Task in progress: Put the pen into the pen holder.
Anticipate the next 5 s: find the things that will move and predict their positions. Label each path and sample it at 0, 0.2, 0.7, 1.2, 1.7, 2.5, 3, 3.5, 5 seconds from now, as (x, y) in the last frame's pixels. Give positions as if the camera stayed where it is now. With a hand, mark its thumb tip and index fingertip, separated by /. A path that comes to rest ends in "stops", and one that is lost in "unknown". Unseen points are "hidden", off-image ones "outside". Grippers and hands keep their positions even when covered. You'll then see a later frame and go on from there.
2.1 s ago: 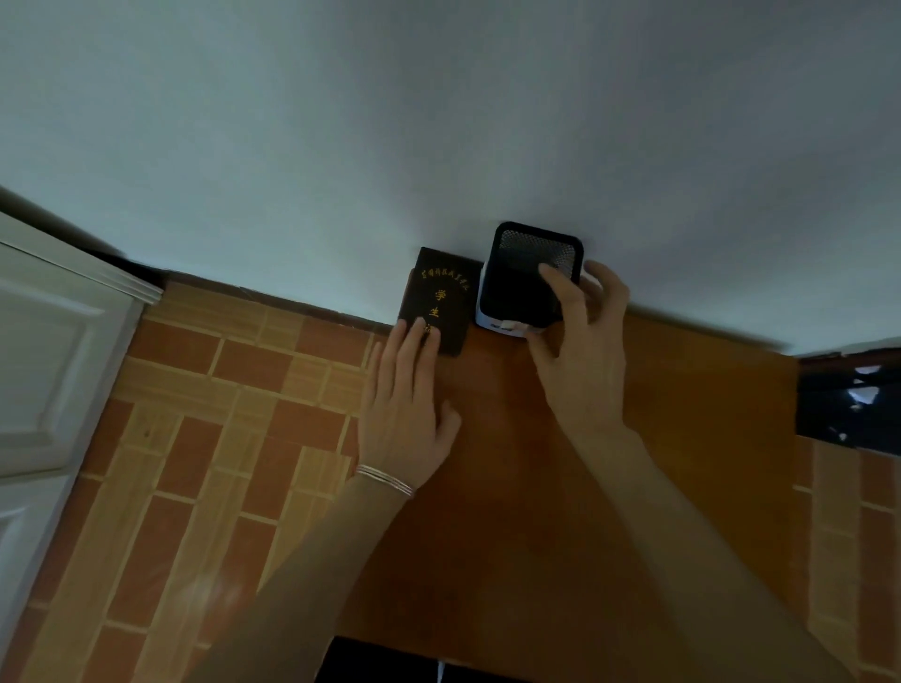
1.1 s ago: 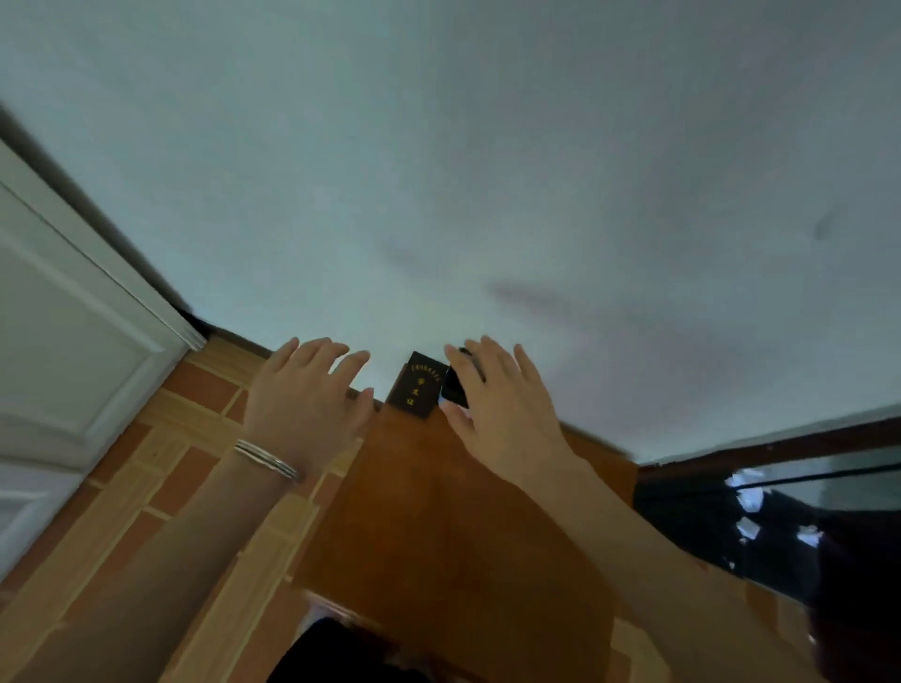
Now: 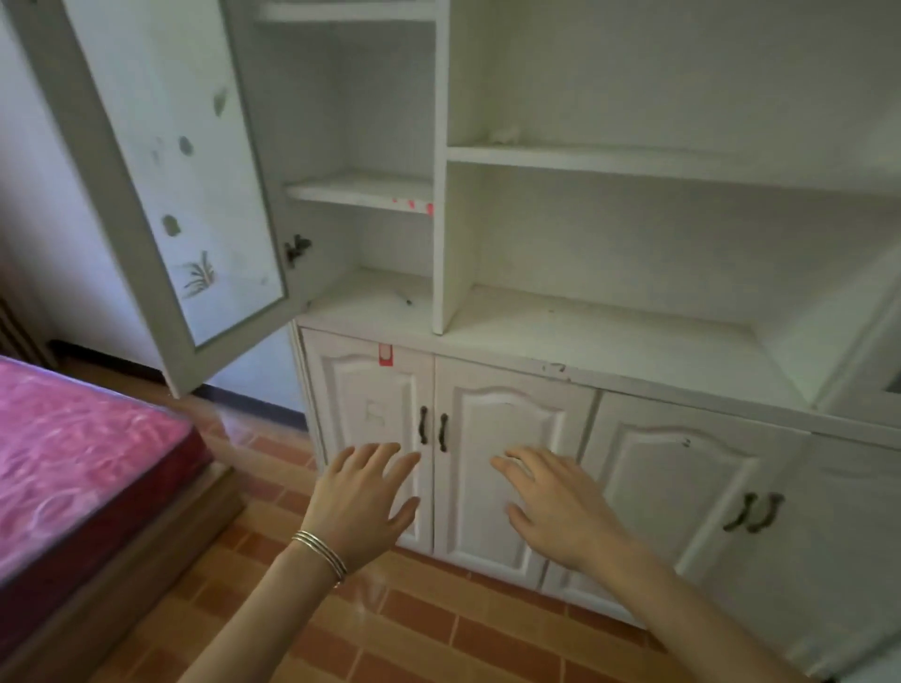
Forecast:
clear pen: (405, 299) (405, 299) (405, 299) (405, 299) (405, 299) (396, 300) (474, 367) outside hidden
left hand: (417, 501)/(410, 466) (338, 435)/(338, 404) (325, 368)/(327, 349) (348, 323)/(350, 314) (366, 307)/(372, 304) (368, 318)/(377, 311) (430, 360)/(445, 356) (626, 604)/(652, 620) outside
right hand: (510, 505)/(500, 465) (426, 433)/(413, 394) (389, 360)/(375, 333) (398, 316)/(389, 298) (405, 301)/(405, 291) (408, 308)/(409, 304) (484, 374)/(484, 376) outside unknown

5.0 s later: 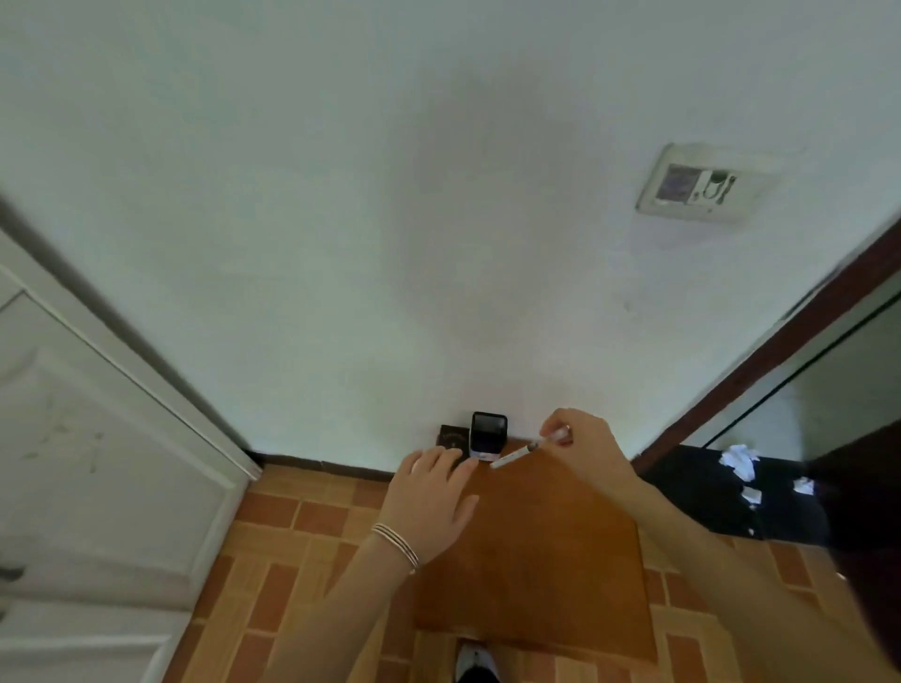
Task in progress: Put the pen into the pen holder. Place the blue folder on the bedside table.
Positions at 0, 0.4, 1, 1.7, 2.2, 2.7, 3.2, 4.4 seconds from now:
clear pen: (527, 449) (531, 417) (505, 421) (477, 390) hidden hidden hidden hidden
left hand: (480, 487)/(476, 454) (490, 445)/(486, 420) (480, 463)/(473, 456) (399, 366)/(389, 353) (34, 430)/(19, 398) outside unknown
right hand: (540, 440)/(543, 439) (542, 416)/(544, 415) (515, 427)/(514, 419) (462, 372)/(439, 331) (162, 389)/(92, 346) outside unknown

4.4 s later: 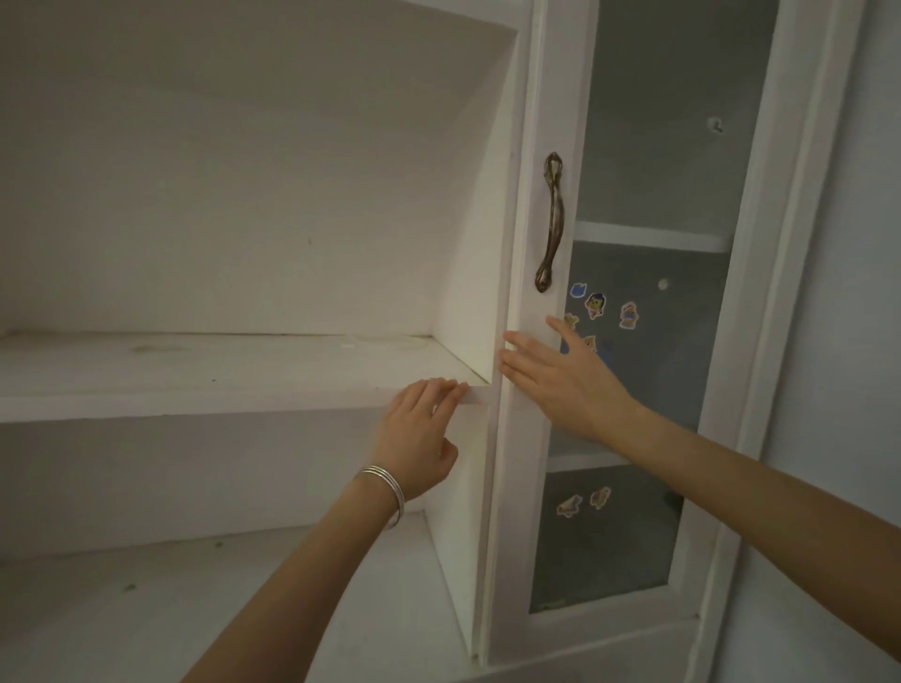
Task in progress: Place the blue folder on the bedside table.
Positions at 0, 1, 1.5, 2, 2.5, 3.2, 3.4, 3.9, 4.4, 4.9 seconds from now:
blue L-shaped folder stand: (598, 387) (598, 387) (598, 387) (598, 387) (598, 387) (598, 387) (598, 387) (598, 387) (556, 381) (575, 401)
white glass cabinet door with cartoon stickers: (645, 282) (692, 284) (874, 289) outside outside outside stops
left hand: (442, 453)/(457, 393) (476, 470)/(482, 417) (632, 536)/(626, 472) outside/(862, 575) outside (638, 531)/(614, 484) (566, 508)/(556, 472) (551, 470)/(549, 442) (526, 451)/(535, 425) (528, 446)/(538, 422)
right hand: (550, 389)/(511, 357) (586, 432)/(610, 406) (846, 487)/(860, 474) outside outside (812, 509)/(772, 453) (706, 482)/(681, 431) (618, 413)/(602, 379) (599, 372)/(590, 340) (633, 376)/(623, 364)

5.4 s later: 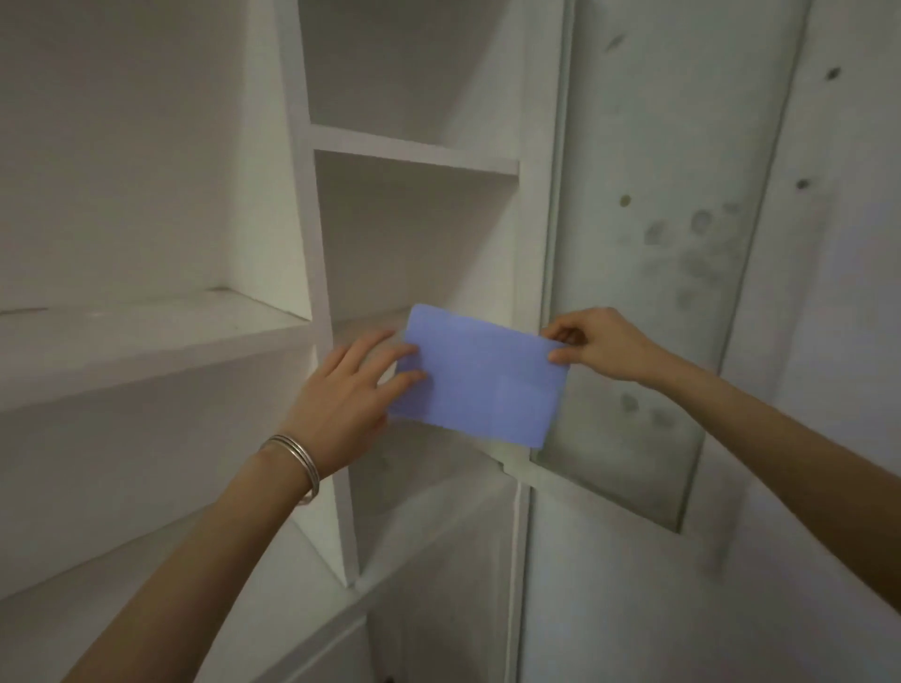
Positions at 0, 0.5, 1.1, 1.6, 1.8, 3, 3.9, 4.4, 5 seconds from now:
blue L-shaped folder stand: (481, 376) (699, 622) outside hidden outside outside outside outside outside
left hand: (363, 405)/(413, 371) (589, 554)/(606, 542) outside outside outside outside outside outside outside
right hand: (549, 358)/(540, 344) (803, 594)/(784, 585) outside unknown

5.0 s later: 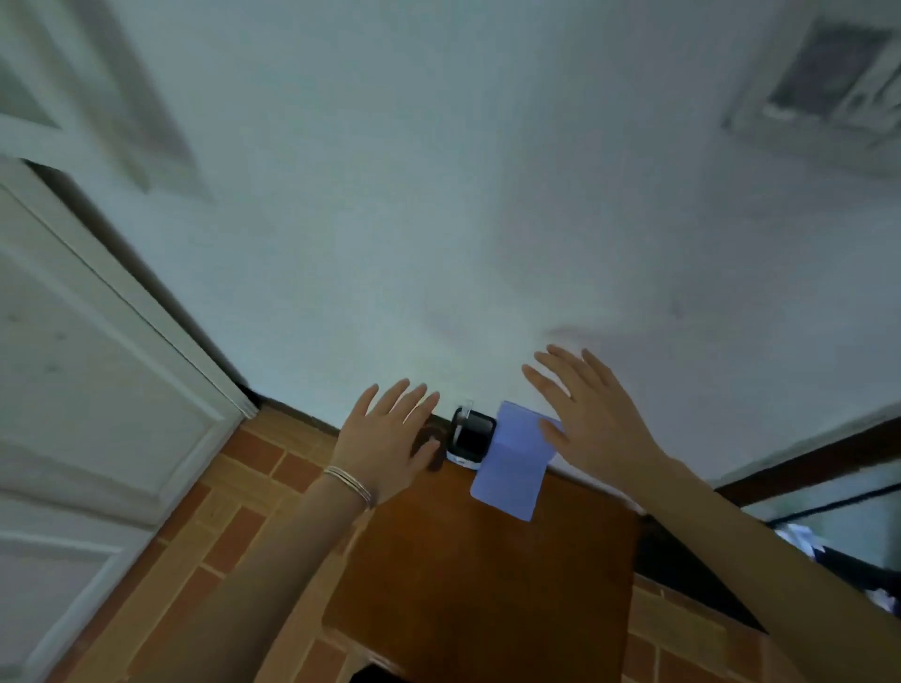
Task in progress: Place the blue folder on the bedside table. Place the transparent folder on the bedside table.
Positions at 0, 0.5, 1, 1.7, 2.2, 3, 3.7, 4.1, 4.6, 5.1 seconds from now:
transparent L-shaped folder stand: hidden outside outside outside outside outside outside outside (128, 564) (465, 586)
left hand: (434, 441)/(427, 408) (19, 391)/(24, 321) outside outside outside outside outside outside (114, 384)/(97, 389) (356, 441)/(355, 446)
right hand: (544, 418)/(533, 369) (223, 331)/(163, 257) outside outside outside outside outside outside (183, 417)/(185, 424) (549, 493)/(542, 503)

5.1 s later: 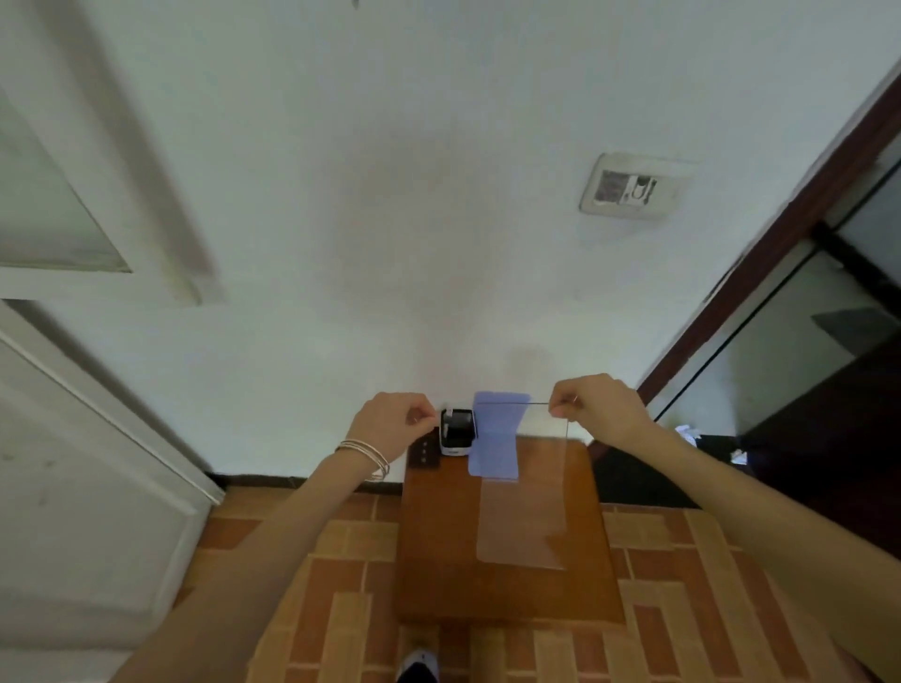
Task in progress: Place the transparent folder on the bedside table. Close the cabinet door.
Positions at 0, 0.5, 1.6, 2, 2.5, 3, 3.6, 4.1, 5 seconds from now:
transparent L-shaped folder stand: (522, 482) (523, 437) (502, 447) (499, 434) (497, 428) (495, 428) (506, 420) (506, 420) hidden
left hand: (436, 419)/(434, 423) (463, 475)/(471, 472) (472, 506)/(473, 487) (469, 497)/(469, 480) (474, 495)/(469, 476) (477, 493)/(473, 467) (470, 479)/(468, 451) (446, 340)/(431, 321) outside
right hand: (554, 406)/(551, 412) (545, 406)/(543, 415) (516, 510)/(510, 495) (511, 507)/(506, 482) (517, 484)/(513, 465) (525, 507)/(518, 481) (524, 481)/(513, 450) (511, 332)/(505, 309) (314, 598)/(261, 569)

